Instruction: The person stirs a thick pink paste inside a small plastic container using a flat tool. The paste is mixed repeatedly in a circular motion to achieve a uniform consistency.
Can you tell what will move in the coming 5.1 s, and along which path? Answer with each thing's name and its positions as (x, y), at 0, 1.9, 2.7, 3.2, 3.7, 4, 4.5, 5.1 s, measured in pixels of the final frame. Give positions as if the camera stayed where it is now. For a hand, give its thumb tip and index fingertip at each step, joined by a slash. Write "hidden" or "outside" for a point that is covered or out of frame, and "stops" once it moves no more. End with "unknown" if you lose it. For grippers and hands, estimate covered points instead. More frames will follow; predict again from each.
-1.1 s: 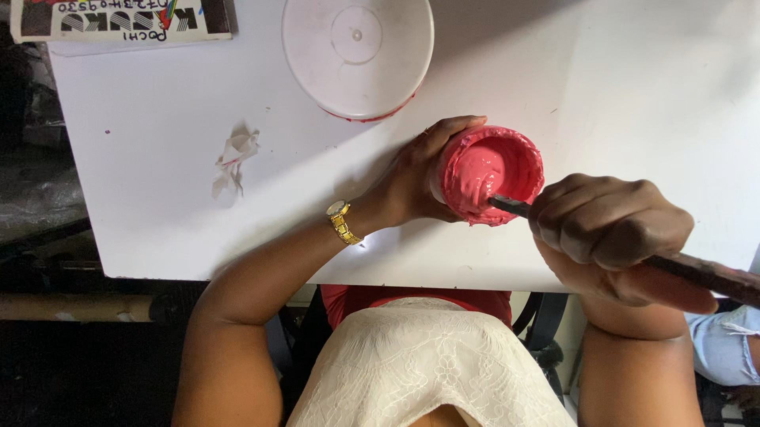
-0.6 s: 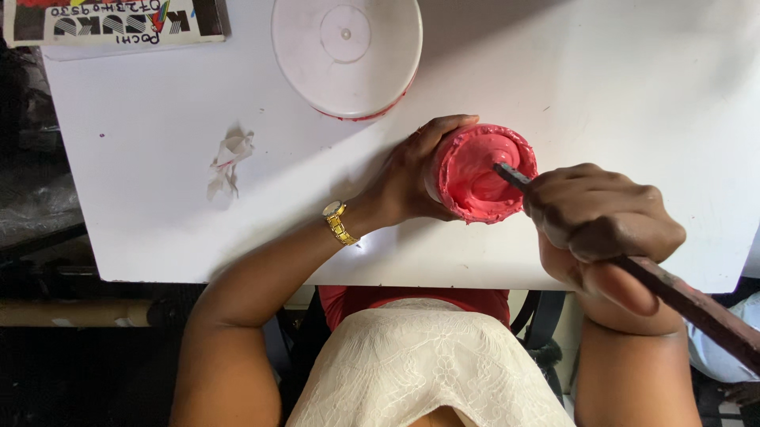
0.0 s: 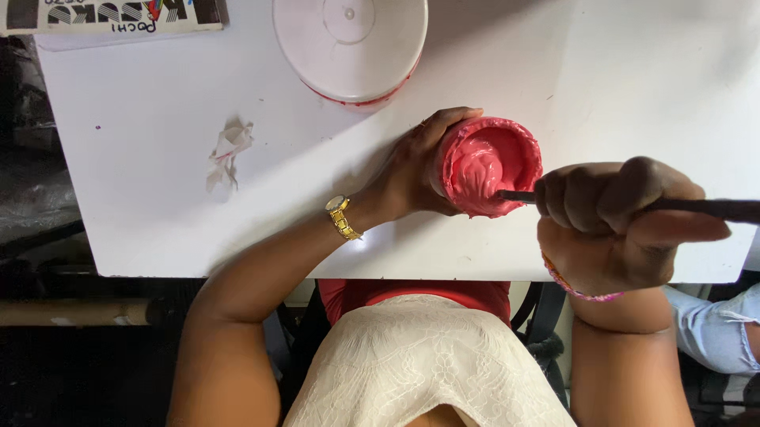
long flat stirring stick: (570, 202) (623, 219) (581, 175) (626, 204) (584, 208) (583, 169) (599, 183) (599, 214)
right hand: (695, 228)/(614, 228) outside/(752, 305) (756, 186)/(704, 205) (754, 233)/(742, 253) (753, 336)/(712, 296) (743, 215)/(708, 201) (746, 203)/(731, 219) outside/(737, 316)

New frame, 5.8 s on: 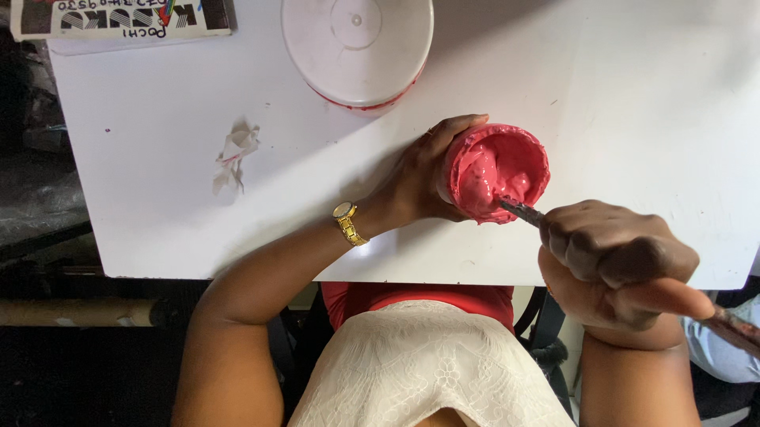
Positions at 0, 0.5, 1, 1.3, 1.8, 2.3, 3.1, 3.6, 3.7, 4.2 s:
long flat stirring stick: (570, 237) (560, 231) (593, 207) (598, 222) (567, 205) (586, 201) (579, 207) (566, 206) (570, 187) (580, 207)
right hand: (696, 299)/(617, 275) (619, 316)/(588, 269) (672, 239)/(632, 243) (682, 259)/(648, 266) (688, 223)/(624, 236) (647, 231)/(625, 243) (618, 205)/(626, 227) (661, 239)/(602, 235) (671, 226)/(618, 237) (671, 205)/(656, 224)

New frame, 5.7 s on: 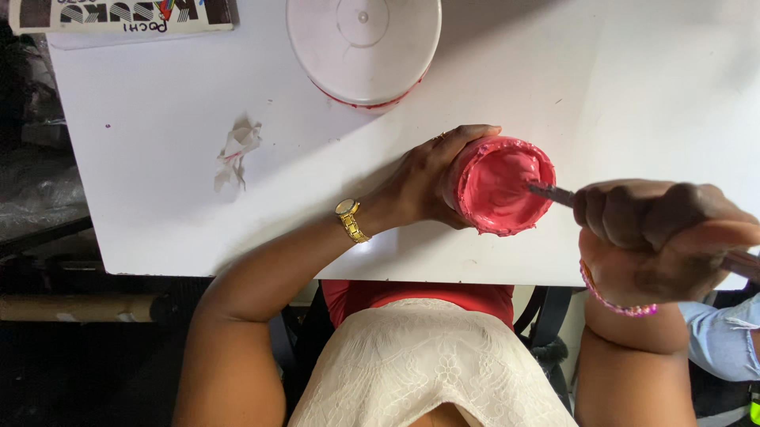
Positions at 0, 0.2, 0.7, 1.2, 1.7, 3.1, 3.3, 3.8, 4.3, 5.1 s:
long flat stirring stick: (600, 209) (581, 244) (613, 254) (610, 232) (582, 222) (590, 212) (621, 231) (602, 196) (579, 216) (580, 218)
right hand: (732, 241)/(654, 248) (710, 280)/(634, 278) (708, 295)/(652, 290) (710, 271)/(647, 271) (668, 263)/(607, 255) (689, 235)/(622, 244) (713, 246)/(677, 263) (677, 201)/(652, 226) (669, 233)/(610, 246) (674, 254)/(606, 249)

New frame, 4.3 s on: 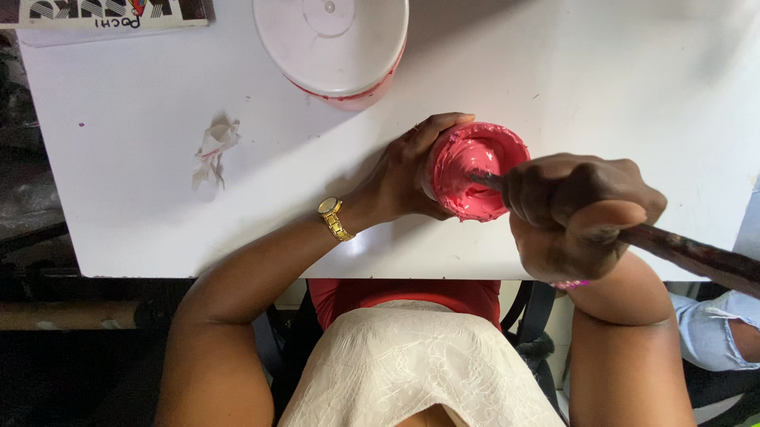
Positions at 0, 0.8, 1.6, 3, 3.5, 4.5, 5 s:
long flat stirring stick: (546, 204) (546, 206) (575, 205) (595, 216) (567, 187) (551, 234) (578, 207)
right hand: (627, 216)/(579, 234) (630, 236)/(574, 237) (646, 212)/(629, 238) (705, 226)/(641, 247) (660, 204)/(615, 225) (621, 240)/(591, 259) (682, 227)/(642, 246)

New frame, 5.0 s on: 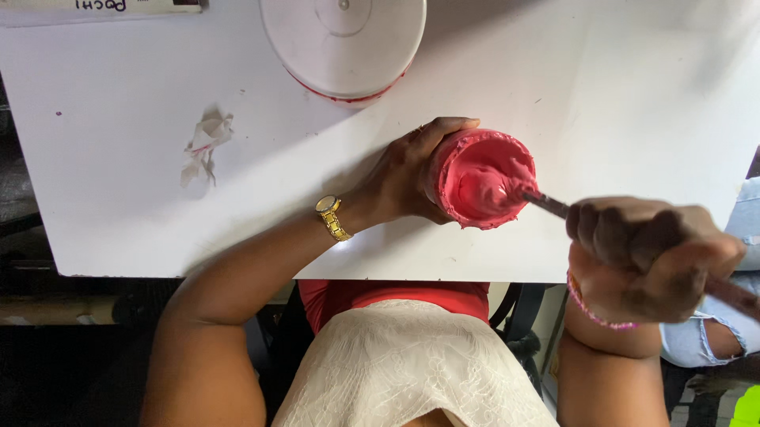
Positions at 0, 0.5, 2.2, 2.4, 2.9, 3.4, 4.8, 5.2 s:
long flat stirring stick: (594, 225) (655, 287) (601, 231) (560, 254) (580, 252) (539, 242) (514, 261) (549, 304)
small plastic container of pink paste: (483, 177) (478, 173) (482, 168) (484, 169) (482, 161) stops
left hand: (465, 222)/(470, 126) (465, 213)/(467, 121) (470, 215)/(469, 109) (474, 217)/(473, 115) (473, 213)/(460, 108) stops
right hand: (705, 255)/(653, 266) (754, 282)/(702, 285) (739, 328)/(686, 305) (603, 320)/(597, 294) (660, 344)/(624, 310) (588, 293)/(573, 278) (514, 314)/(520, 301) (563, 361)/(558, 344)

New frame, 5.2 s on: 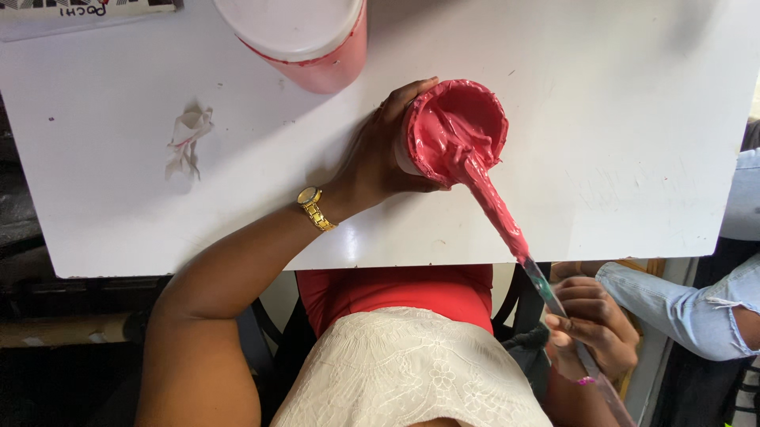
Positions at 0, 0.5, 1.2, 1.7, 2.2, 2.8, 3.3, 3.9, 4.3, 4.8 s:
long flat stirring stick: (534, 275) (521, 224) (506, 242) (536, 268) (500, 213) (503, 210) (544, 228) (506, 148) (535, 179) (590, 220)
right hand: (552, 331)/(548, 316) (515, 282)/(531, 267) (501, 285)/(508, 278) (535, 309)/(539, 313) (506, 251)/(501, 250) (519, 260)/(523, 238) (558, 280)/(549, 260) (531, 187)/(543, 178) (566, 203)/(572, 198) (635, 247)/(631, 248)

